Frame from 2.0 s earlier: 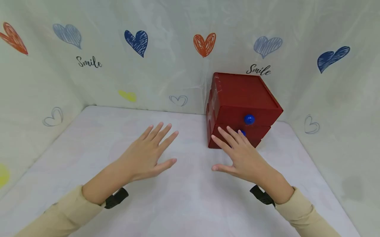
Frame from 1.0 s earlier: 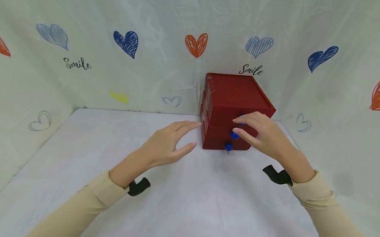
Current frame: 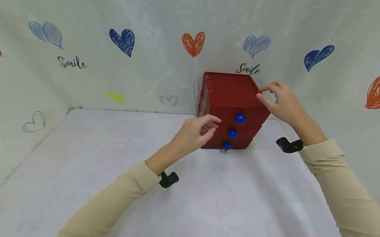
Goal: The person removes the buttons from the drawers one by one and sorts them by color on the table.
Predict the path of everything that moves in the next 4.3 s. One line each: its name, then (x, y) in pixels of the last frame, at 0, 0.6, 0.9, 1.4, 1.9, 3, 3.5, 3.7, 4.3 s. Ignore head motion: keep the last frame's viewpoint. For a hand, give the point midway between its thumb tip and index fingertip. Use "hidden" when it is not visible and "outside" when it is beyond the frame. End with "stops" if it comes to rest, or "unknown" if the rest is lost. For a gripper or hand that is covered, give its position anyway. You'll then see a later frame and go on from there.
red drawer with blue knob: (239, 117) (239, 117) (239, 117) (241, 116) (241, 116) (243, 119) (244, 124) (245, 125) (247, 130)
left hand: (215, 127) (229, 123) (236, 121) (242, 119) (243, 120) (246, 128) (248, 134) (249, 137) (251, 144)

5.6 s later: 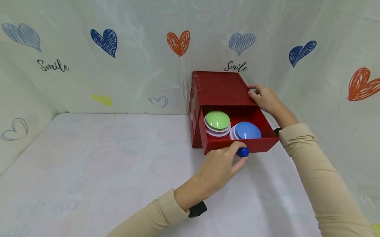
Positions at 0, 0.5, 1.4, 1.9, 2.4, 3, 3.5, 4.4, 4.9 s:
green button with white base: (217, 122) (217, 122) (217, 122) (217, 122) (217, 122) (223, 132) stops
left hand: (246, 156) (247, 163) (248, 168) (250, 164) (240, 135) (229, 132) (225, 133) stops

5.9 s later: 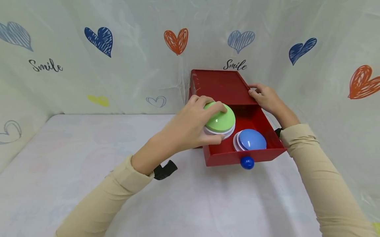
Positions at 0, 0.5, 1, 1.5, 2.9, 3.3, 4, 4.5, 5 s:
green button with white base: (219, 120) (197, 122) (181, 125) (167, 127) (165, 137) stops
left hand: (223, 124) (199, 125) (184, 128) (169, 131) (165, 139) (164, 139) (160, 137) (171, 117) (194, 104)

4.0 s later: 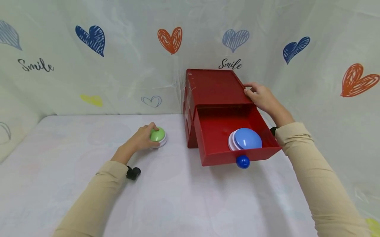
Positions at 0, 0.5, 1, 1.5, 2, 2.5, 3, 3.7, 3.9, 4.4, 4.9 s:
blue button with white base: (246, 140) (246, 140) (246, 140) (246, 140) (246, 140) (247, 140) (247, 140) (246, 140) (244, 138) (239, 132) (224, 122)
left hand: (155, 138) (166, 117) (189, 103) (225, 114) (243, 134) (245, 145) (249, 148) (250, 147) (248, 145) (242, 137) (227, 127)

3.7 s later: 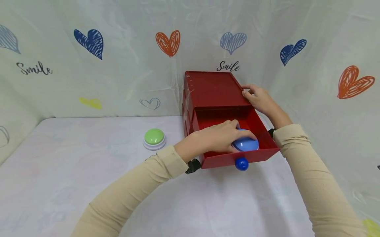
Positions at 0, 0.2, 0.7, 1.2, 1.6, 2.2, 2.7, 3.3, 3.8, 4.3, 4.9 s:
blue button with white base: (244, 142) (243, 140) (237, 134) (222, 124) (210, 122) (188, 123) (163, 126) (136, 131) (124, 136) (122, 139) (123, 141)
left hand: (248, 148) (246, 147) (240, 139) (224, 129) (213, 126) (190, 126) (164, 129) (135, 132) (123, 137) (121, 139) (123, 142)

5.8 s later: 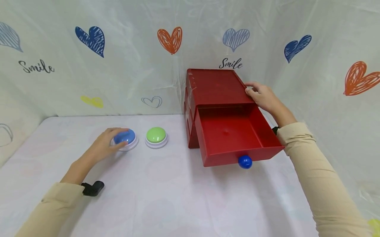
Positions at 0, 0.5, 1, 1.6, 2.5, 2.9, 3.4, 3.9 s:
red drawer with blue knob: (239, 138) (239, 138) (239, 138) (239, 138) (239, 138) (237, 135) (235, 129) (234, 127)
left hand: (125, 137) (145, 135) (183, 154) (235, 178) (249, 168) (247, 161) (240, 149) (241, 146)

